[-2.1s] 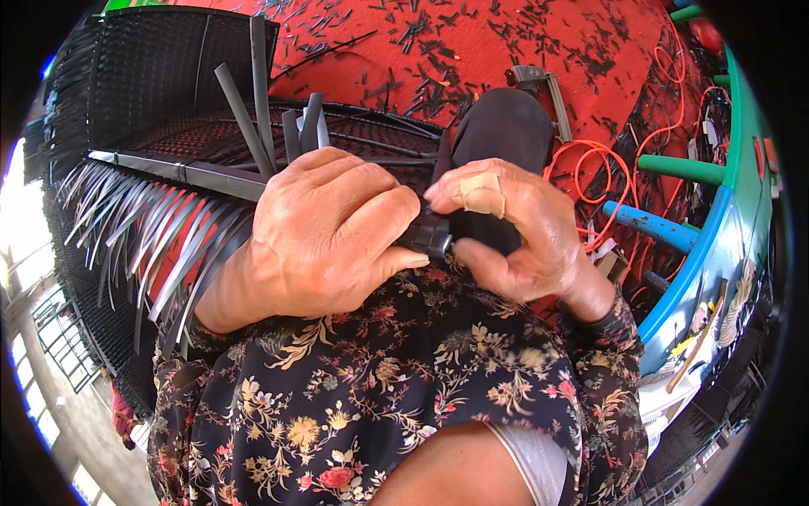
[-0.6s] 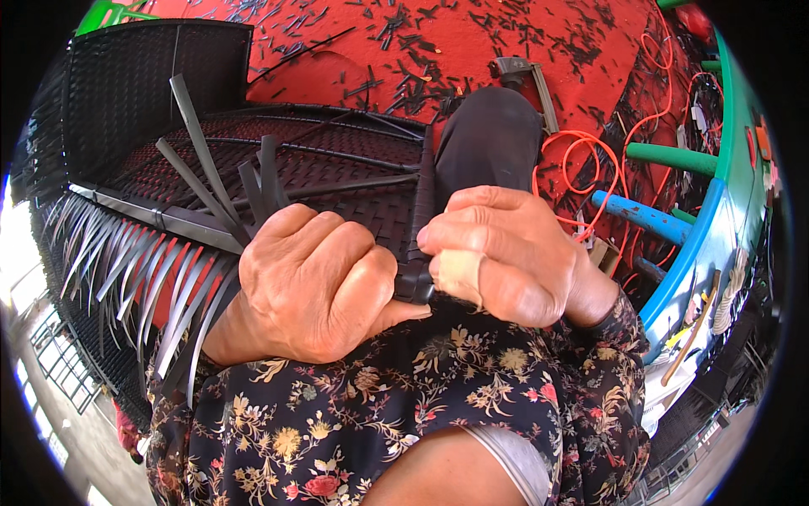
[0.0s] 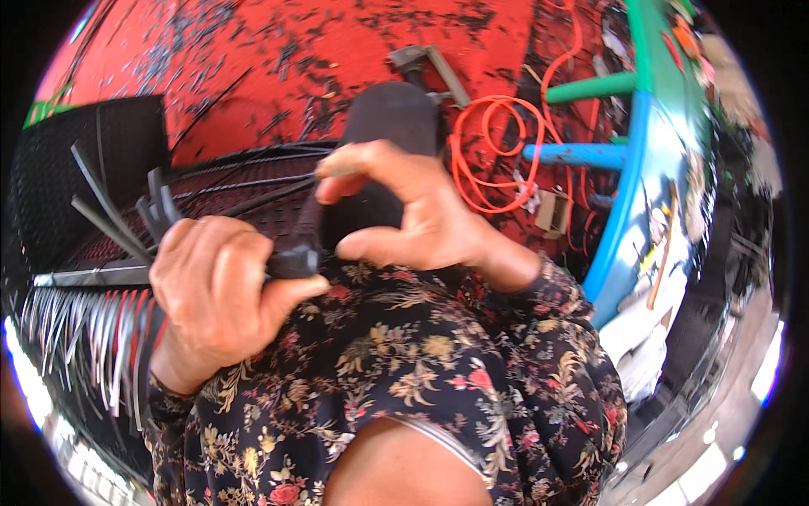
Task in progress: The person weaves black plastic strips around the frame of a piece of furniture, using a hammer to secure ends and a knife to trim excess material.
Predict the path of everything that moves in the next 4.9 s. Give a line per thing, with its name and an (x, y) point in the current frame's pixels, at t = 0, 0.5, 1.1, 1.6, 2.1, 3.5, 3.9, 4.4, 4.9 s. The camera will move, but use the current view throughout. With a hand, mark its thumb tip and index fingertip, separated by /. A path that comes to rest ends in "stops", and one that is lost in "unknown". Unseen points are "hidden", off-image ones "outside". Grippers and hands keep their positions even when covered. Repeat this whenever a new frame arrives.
black woven furniture frame: (177, 209) (115, 152) (124, 151) (134, 131) (139, 95) (135, 153) (136, 162) (151, 170) (154, 166)
left hand: (328, 281)/(261, 248) (282, 90)/(259, 72) (326, 32)/(302, 28) (329, 41)/(328, 5) outside (336, 2)/outside (324, 21)/(313, 16) (325, 52)/(337, 18) (364, 50)/(359, 21)
right hand: (341, 245)/(323, 166) (315, 131)/(318, 83) (340, 82)/(373, 40) (370, 66)/(392, 42) (389, 26)/(412, 18) (368, 75)/(371, 42) (337, 101)/(371, 54) (380, 69)/(377, 83) (366, 80)/(387, 82)

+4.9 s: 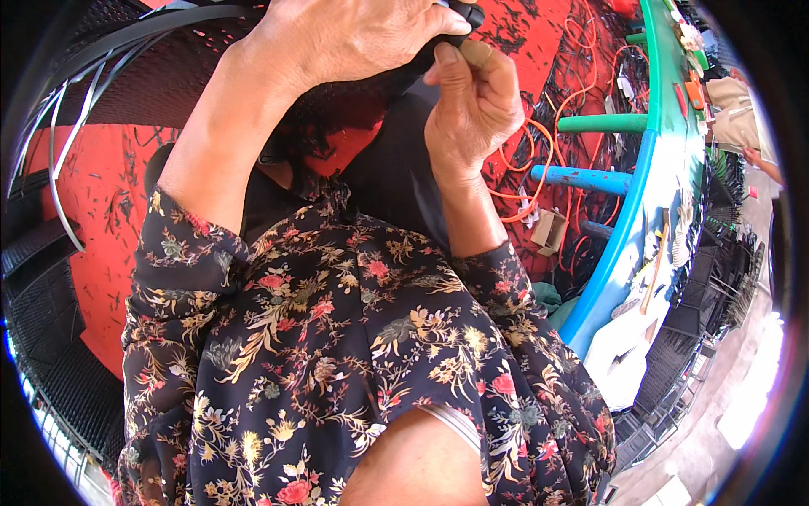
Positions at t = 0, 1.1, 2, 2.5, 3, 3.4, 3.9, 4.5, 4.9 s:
black woven furniture frame: (202, 70) (204, 30) (205, 30) (174, 46) (171, 15) outside (180, 1) outside (233, 56)
left hand: (451, 18)/outside (416, 20)/outside (430, 39)/(401, 13) (403, 56)/(383, 36) (373, 58)/(393, 25) (397, 55)/(400, 20) (382, 42)/(404, 6) (399, 25)/outside (409, 6)/outside
right hand: (435, 47)/(454, 53) (414, 23)/(420, 10) (387, 42)/(407, 41) (371, 61)/(391, 54) (360, 69)/(382, 57) (368, 64)/(384, 57) (366, 47)/(385, 44) (378, 39)/(395, 41) (438, 35)/(421, 7)

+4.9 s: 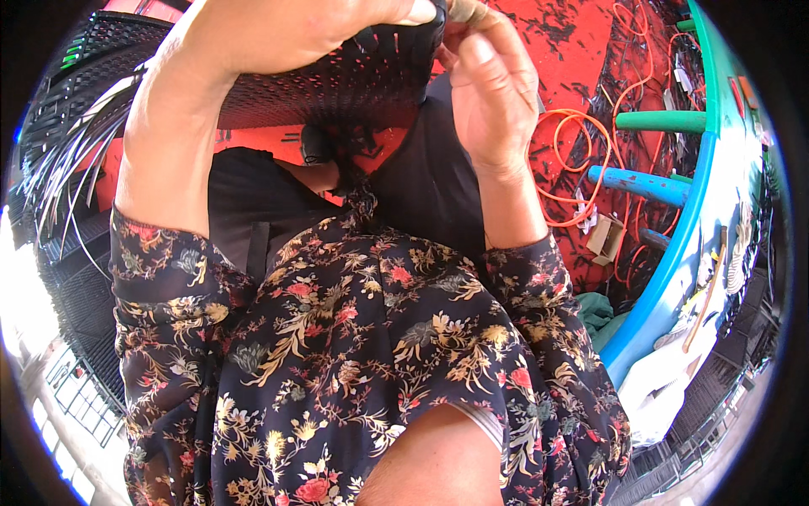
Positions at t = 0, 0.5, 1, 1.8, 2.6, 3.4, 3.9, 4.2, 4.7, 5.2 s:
black woven furniture frame: (240, 89) (247, 91) (255, 87) (258, 78) (248, 92) (234, 94) (212, 107) (221, 96) (222, 88) (296, 126)
left hand: (413, 12)/outside (427, 7)/outside (428, 3)/outside (421, 4)/outside (384, 22)/outside (420, 151)/(399, 56) (397, 144)/(395, 100) (394, 137)/(398, 53) (377, 78)/(415, 6) (454, 5)/outside
right hand: (458, 40)/(439, 7) (398, 51)/(418, 35) (420, 59)/(441, 50) (434, 95)/(438, 80) (423, 52)/(474, 8) (416, 72)/(441, 35) (416, 108)/(429, 70) (433, 64)/(436, 18) (460, 70)/(460, 61) (446, 81)/(445, 75)

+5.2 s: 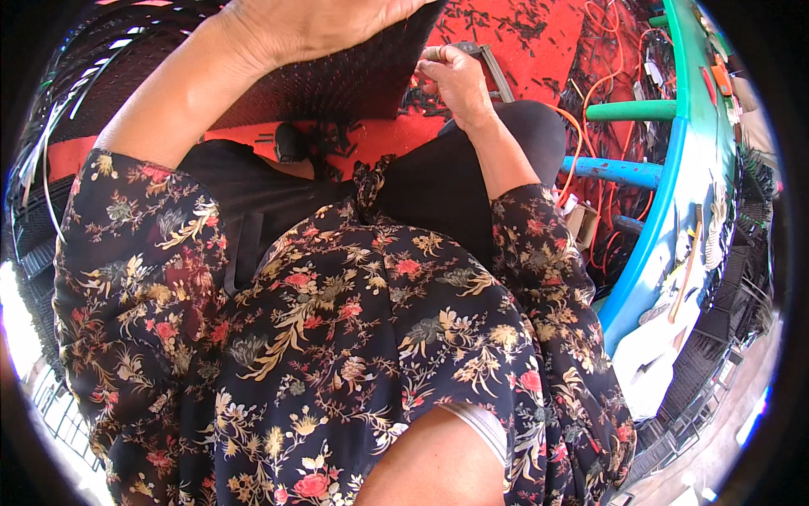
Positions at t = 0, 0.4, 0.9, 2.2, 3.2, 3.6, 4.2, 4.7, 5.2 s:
black woven furniture frame: (272, 82) (309, 35) (316, 45) (181, 47) (179, 61) (181, 64) (178, 76) (170, 66) (175, 76)
curved metal knife tool: hidden hidden hidden (513, 31) (506, 18) (500, 32) (529, 26) (486, 7) (499, 14)
left hand: outside outside outside outside (420, 3)/outside outside (410, 30)/outside (411, 34)/(389, 6) (403, 48)/(381, 19)
right hand: (419, 63)/(419, 58) (505, 86)/(505, 76) (663, 198)/(666, 189) (517, 43)/(523, 40) (511, 31)/(509, 16) (508, 48)/(493, 29) (540, 53)/(528, 16) (476, 5)/(468, 4) (513, 31)/outside

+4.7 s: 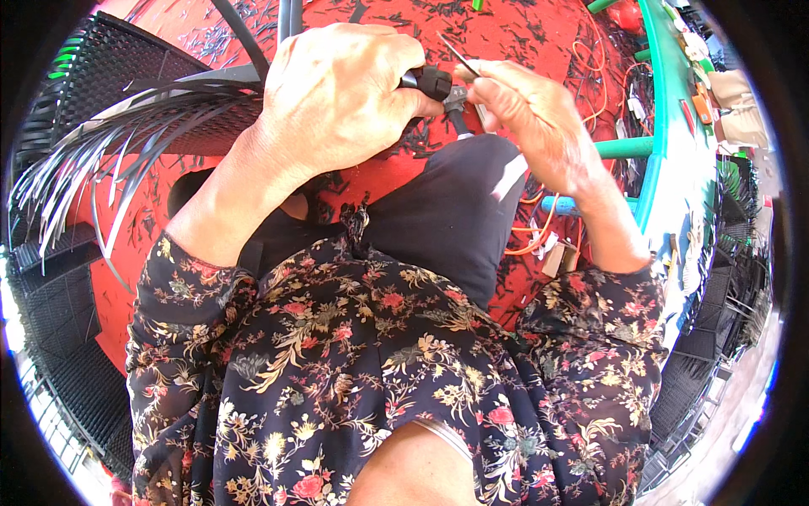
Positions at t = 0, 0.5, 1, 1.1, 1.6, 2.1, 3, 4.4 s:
black woven furniture frame: (202, 101) (207, 112) (205, 121) (205, 119) (200, 110) (207, 117) (214, 135) (253, 138)
curved metal knife tool: (480, 78) (491, 85) (488, 93) (485, 90) (477, 100) (465, 97) (449, 100) (448, 201)
left hand: (414, 100)/(399, 74) (407, 113)/(390, 85) (410, 122)/(391, 91) (410, 121)/(391, 91) (418, 118)/(394, 86) (418, 107)/(385, 83) (428, 135)/(371, 106) (404, 248)/(392, 155)
right hand: (472, 80)/(466, 72) (501, 101)/(492, 62) (503, 105)/(478, 62) (501, 105)/(477, 63) (472, 115)/(473, 94) (469, 106)/(457, 114) (451, 111)/(456, 104) (466, 213)/(465, 188)

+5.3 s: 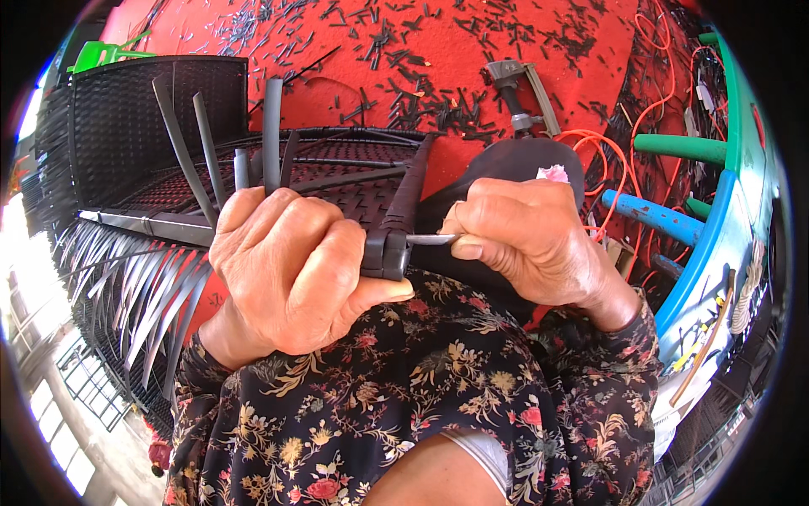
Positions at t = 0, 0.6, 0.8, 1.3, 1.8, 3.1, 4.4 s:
black woven furniture frame: (247, 171) (223, 159) (217, 152) (202, 142) (202, 148) (212, 165) (228, 194)
curved metal knife tool: (449, 239) (433, 234) (450, 228) (426, 227) (460, 212) (456, 195) (428, 186)
left hand: (413, 286)/(348, 230) (414, 269)/(344, 204) (414, 263)/(349, 194) (401, 242)/(365, 159) (409, 260)/(358, 179) (412, 268)/(350, 200) (403, 266)/(368, 235)
right hand: (449, 253)/(451, 234) (435, 259)/(415, 227) (438, 249)/(441, 200) (422, 260)/(415, 189) (462, 226)/(441, 182) (398, 206)/(392, 144) (366, 227)/(377, 219)

